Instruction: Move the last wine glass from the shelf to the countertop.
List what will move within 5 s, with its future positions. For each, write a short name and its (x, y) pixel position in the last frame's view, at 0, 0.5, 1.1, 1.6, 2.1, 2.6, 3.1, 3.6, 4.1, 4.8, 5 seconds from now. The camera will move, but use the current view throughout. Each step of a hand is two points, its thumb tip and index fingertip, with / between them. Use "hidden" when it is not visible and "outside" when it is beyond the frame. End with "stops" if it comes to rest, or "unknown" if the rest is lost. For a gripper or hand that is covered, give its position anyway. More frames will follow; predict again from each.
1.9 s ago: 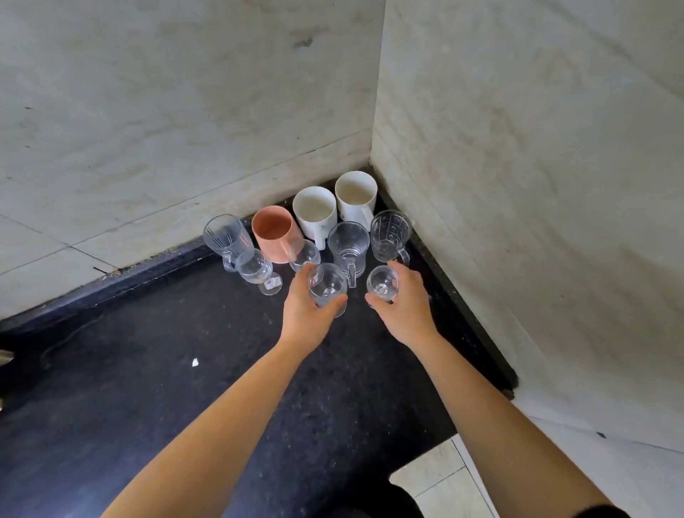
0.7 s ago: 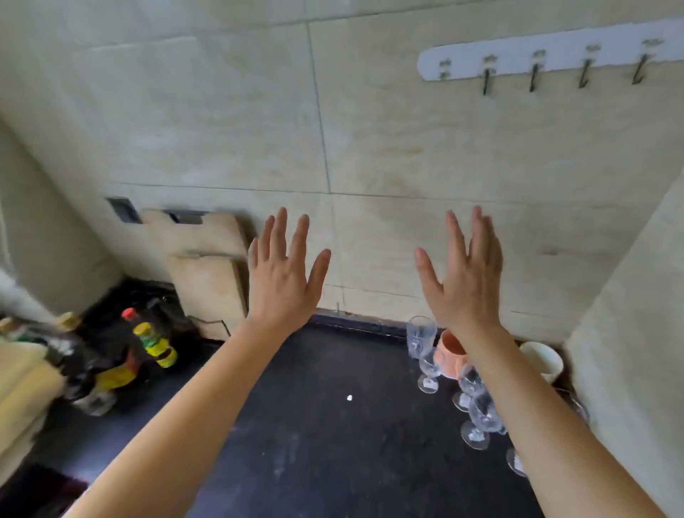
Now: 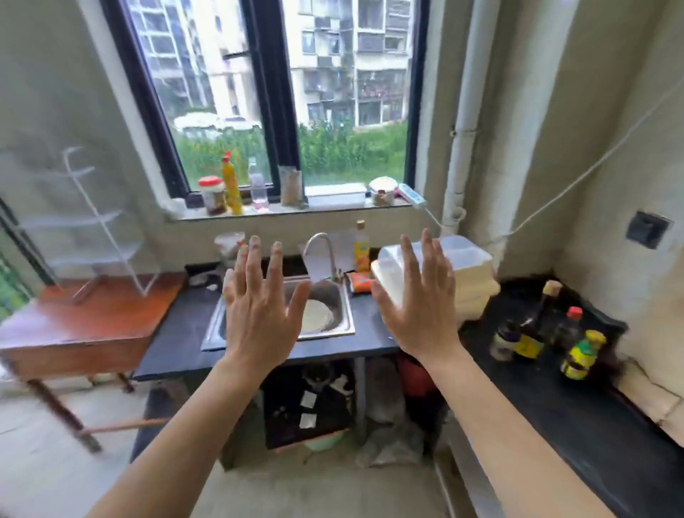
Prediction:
clear stemmed wine glass: hidden (43, 145) (43, 145) (43, 145) (43, 145) (46, 144) (26, 125) (112, 164) (204, 249) (520, 456) outside
left hand: (302, 282)/(277, 250) (11, 262)/outside outside (3, 169)/outside (15, 170)/(28, 173) (15, 174)/(25, 176) (14, 169)/(24, 169) (86, 169)/(92, 154) (194, 233)/(217, 217) (468, 364)/(503, 345) (630, 448)/outside
right hand: (377, 281)/(406, 238) (94, 257)/(116, 220) (47, 189)/(66, 167) (28, 155)/(43, 134) (20, 136)/(41, 114) (30, 139)/(45, 132) (6, 117)/(23, 99) (96, 158)/(115, 141) (184, 234)/(218, 217) (496, 405)/(582, 424) outside

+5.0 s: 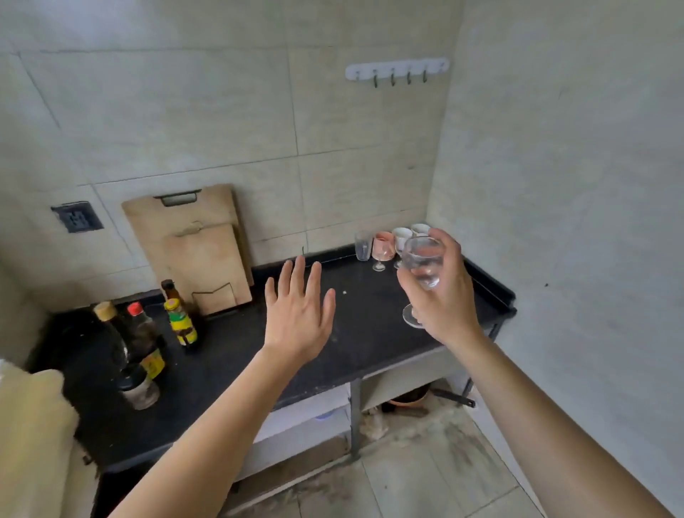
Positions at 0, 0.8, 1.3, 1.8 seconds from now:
clear stemmed wine glass: (422, 274) (476, 223) (461, 255) (456, 258)
left hand: (330, 291)/(314, 265) (422, 243)/(411, 235) (416, 288)/(408, 284) (414, 293)/(407, 287)
right hand: (399, 268)/(423, 230) (464, 219)/(477, 208) (453, 251)/(464, 245) (448, 255)/(461, 247)

